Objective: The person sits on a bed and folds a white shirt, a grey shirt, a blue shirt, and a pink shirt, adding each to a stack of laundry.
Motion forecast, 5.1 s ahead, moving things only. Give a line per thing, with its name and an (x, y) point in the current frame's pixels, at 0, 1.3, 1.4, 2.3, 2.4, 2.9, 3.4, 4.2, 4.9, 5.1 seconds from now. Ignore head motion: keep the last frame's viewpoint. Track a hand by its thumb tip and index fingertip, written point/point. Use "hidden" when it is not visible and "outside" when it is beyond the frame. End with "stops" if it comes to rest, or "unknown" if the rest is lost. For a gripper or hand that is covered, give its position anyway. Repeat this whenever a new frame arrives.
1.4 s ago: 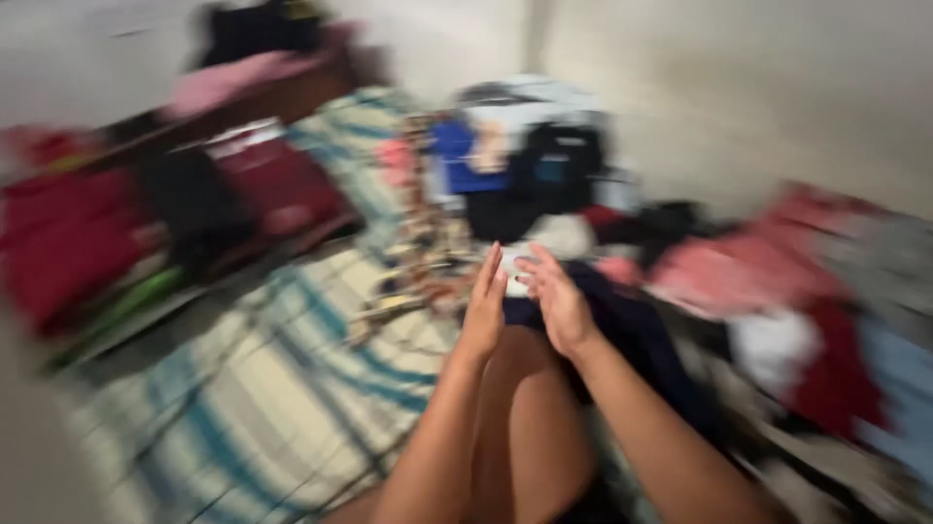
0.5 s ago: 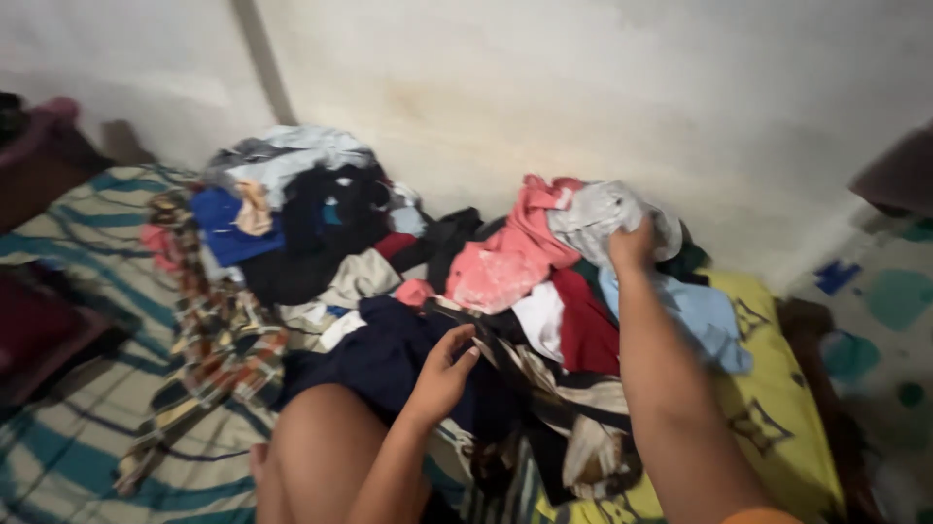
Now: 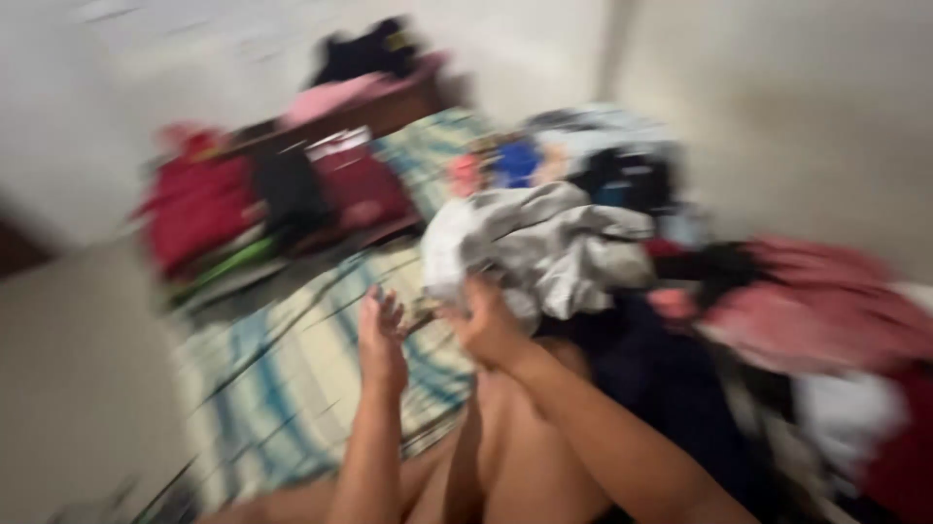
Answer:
white patterned shirt: (528, 247) (336, 346) (356, 371) (321, 365) (333, 341) (287, 325) (328, 366) (306, 389) (282, 370) (299, 360)
left hand: (375, 304)/(379, 288) (137, 410)/(151, 400) (182, 406)/(149, 420) (366, 398)/(374, 379) (382, 373)/(390, 345) (309, 419)/(299, 425) (331, 397)/(332, 394) (367, 468)/(357, 449) (288, 410)/(284, 389) (233, 402)/(231, 384)
right hand: (443, 312)/(451, 284) (480, 240)/(475, 242) (466, 266)/(471, 254) (440, 275)/(433, 283) (450, 226)/(435, 226) (250, 255)/(245, 255) (428, 356)/(425, 325) (411, 456)/(408, 437) (408, 360)/(397, 341) (430, 312)/(420, 303)

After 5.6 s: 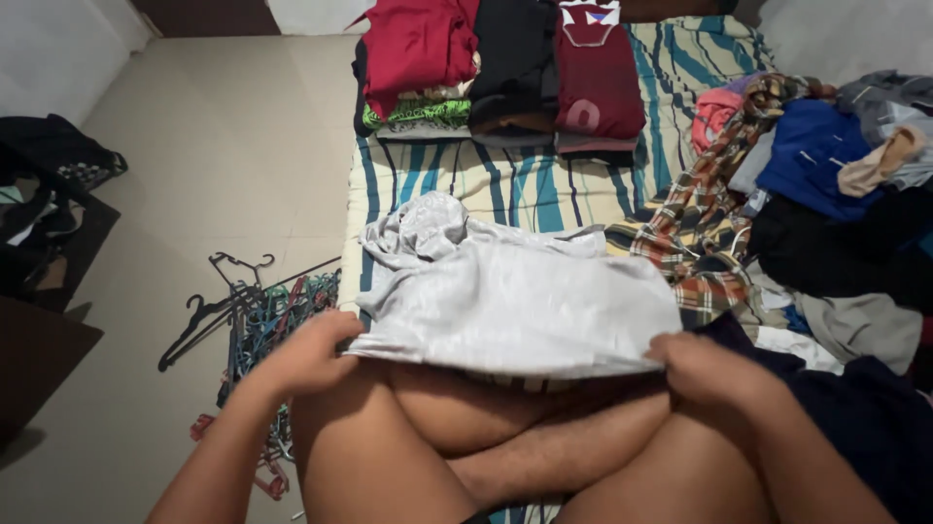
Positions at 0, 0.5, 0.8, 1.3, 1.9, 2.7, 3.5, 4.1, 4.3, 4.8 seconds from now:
white patterned shirt: (503, 298) (511, 269) (522, 81) (508, 177) (488, 278) (494, 279) (487, 286) (486, 275) (487, 254) (494, 239)
left hand: (352, 356)/(364, 331) (375, 233)/(391, 243) (305, 32)/outside (325, 240)/(336, 204) (332, 401)/(327, 383) (373, 187)/(348, 164) (372, 364)/(377, 339) (320, 369)/(347, 342) (314, 293)/(327, 272) (389, 221)/(371, 185)
right hand: (672, 362)/(649, 355) (661, 215)/(637, 216) (778, 41)/(746, 0) (699, 254)/(689, 233) (668, 376)/(649, 349) (570, 189)/(546, 151) (606, 361)/(611, 356) (640, 369)/(626, 355) (644, 305)/(629, 288) (597, 220)/(607, 209)

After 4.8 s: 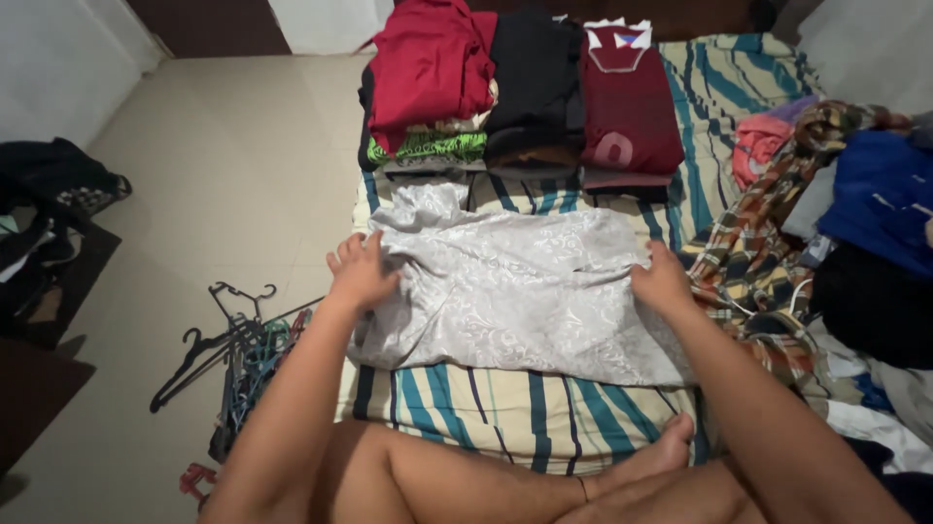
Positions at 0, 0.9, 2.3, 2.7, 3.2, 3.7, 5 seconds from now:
white patterned shirt: (513, 291) (499, 303) (508, 306) (508, 316) stops
left hand: (396, 273)/(376, 233) (335, 404)/(362, 360) (449, 363)/(455, 327) (442, 353)/(449, 333) (456, 326)/(448, 309) (469, 372)/(466, 326) (444, 358)/(437, 346)
right hand: (630, 268)/(641, 254) (658, 403)/(620, 345) (543, 396)/(540, 365) (538, 425)/(529, 392) (594, 328)/(591, 332) (603, 308)/(620, 273) (623, 330)/(626, 292)

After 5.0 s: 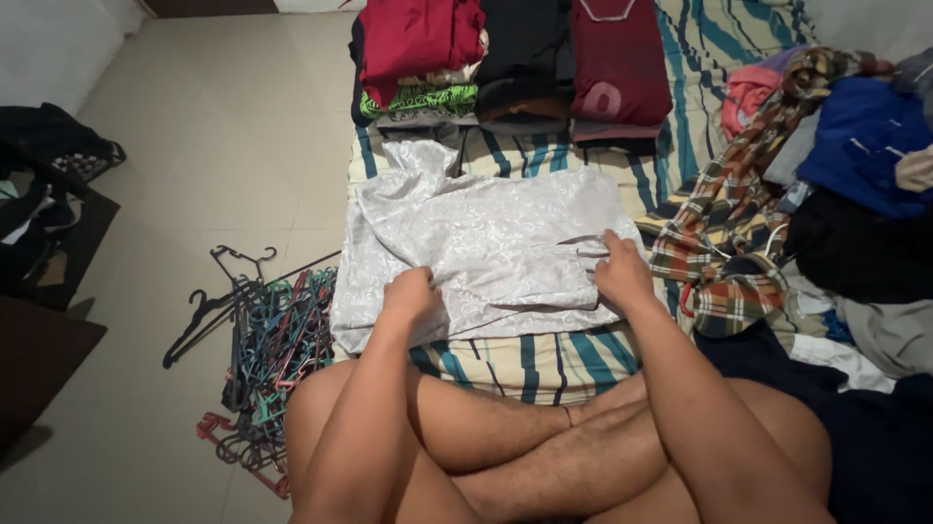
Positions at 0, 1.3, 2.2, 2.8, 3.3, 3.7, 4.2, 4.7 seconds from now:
white patterned shirt: (493, 255) (511, 251) (499, 280) (491, 277) (491, 280) stops
left hand: (436, 293)/(429, 284) (411, 176)/(408, 136) (398, 336)/(406, 308) (459, 284)/(452, 247) (461, 285)/(454, 245) (462, 283)/(457, 247) (440, 251)/(437, 251) (436, 251)/(432, 247)
right hand: (602, 265)/(606, 231) (599, 179)/(588, 151) (633, 293)/(624, 274) (511, 245)/(513, 245) (530, 233)/(525, 218) (603, 219)/(603, 202) (608, 238)/(608, 239) (604, 249)/(597, 238)

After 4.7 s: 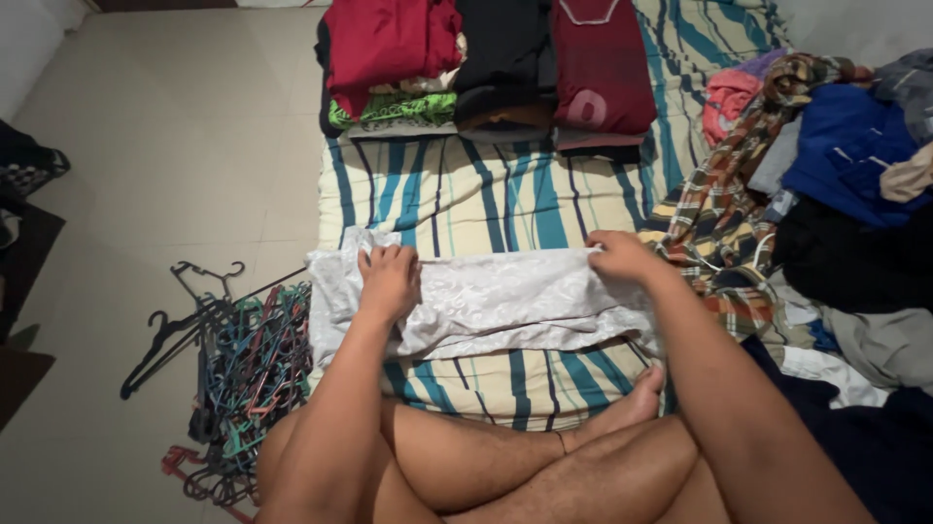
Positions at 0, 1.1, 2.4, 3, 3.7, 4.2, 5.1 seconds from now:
white patterned shirt: (481, 300) (489, 294) (509, 294) (471, 293) (462, 293) (469, 288) (462, 306)
left hand: (418, 267)/(413, 262) (483, 313)/(479, 263) (397, 236)/(409, 243) (420, 266)/(412, 252) (402, 301)/(406, 298) (424, 317)/(429, 291) (440, 301)/(487, 298)
right hand: (592, 259)/(584, 247) (560, 255)/(562, 247) (620, 254)/(623, 239) (567, 266)/(566, 260) (528, 293)/(524, 281) (530, 285)/(531, 273) (496, 356)/(477, 342)

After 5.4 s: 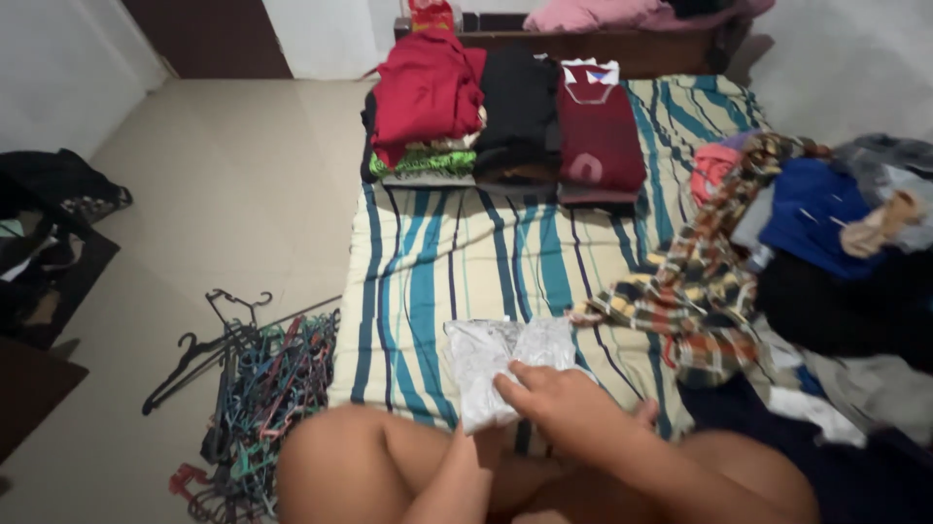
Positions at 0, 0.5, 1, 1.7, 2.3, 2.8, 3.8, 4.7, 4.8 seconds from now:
white patterned shirt: (503, 364) (427, 36) (423, 89) stops
pale blue-grey shirt: (904, 183) (904, 183) (904, 183) (904, 183) outside (606, 294) (572, 280) (472, 352) (476, 352)
left hand: (452, 265)/(492, 258) (389, 150)/(413, 134) (459, 224)/(480, 211) (804, 357)/(818, 359) (752, 324)/(763, 328) (521, 297)/(540, 301) (439, 322)/(438, 290) (504, 425)/(504, 419) (492, 432)/(486, 439)
right hand: (537, 404)/(502, 376) (426, 83)/(414, 65) (478, 169)/(496, 111) (865, 299)/(876, 284) (900, 246)/(914, 247) (546, 408)/(534, 390) (707, 265)/(683, 254) (529, 289)/(520, 277) (552, 343)/(551, 334)

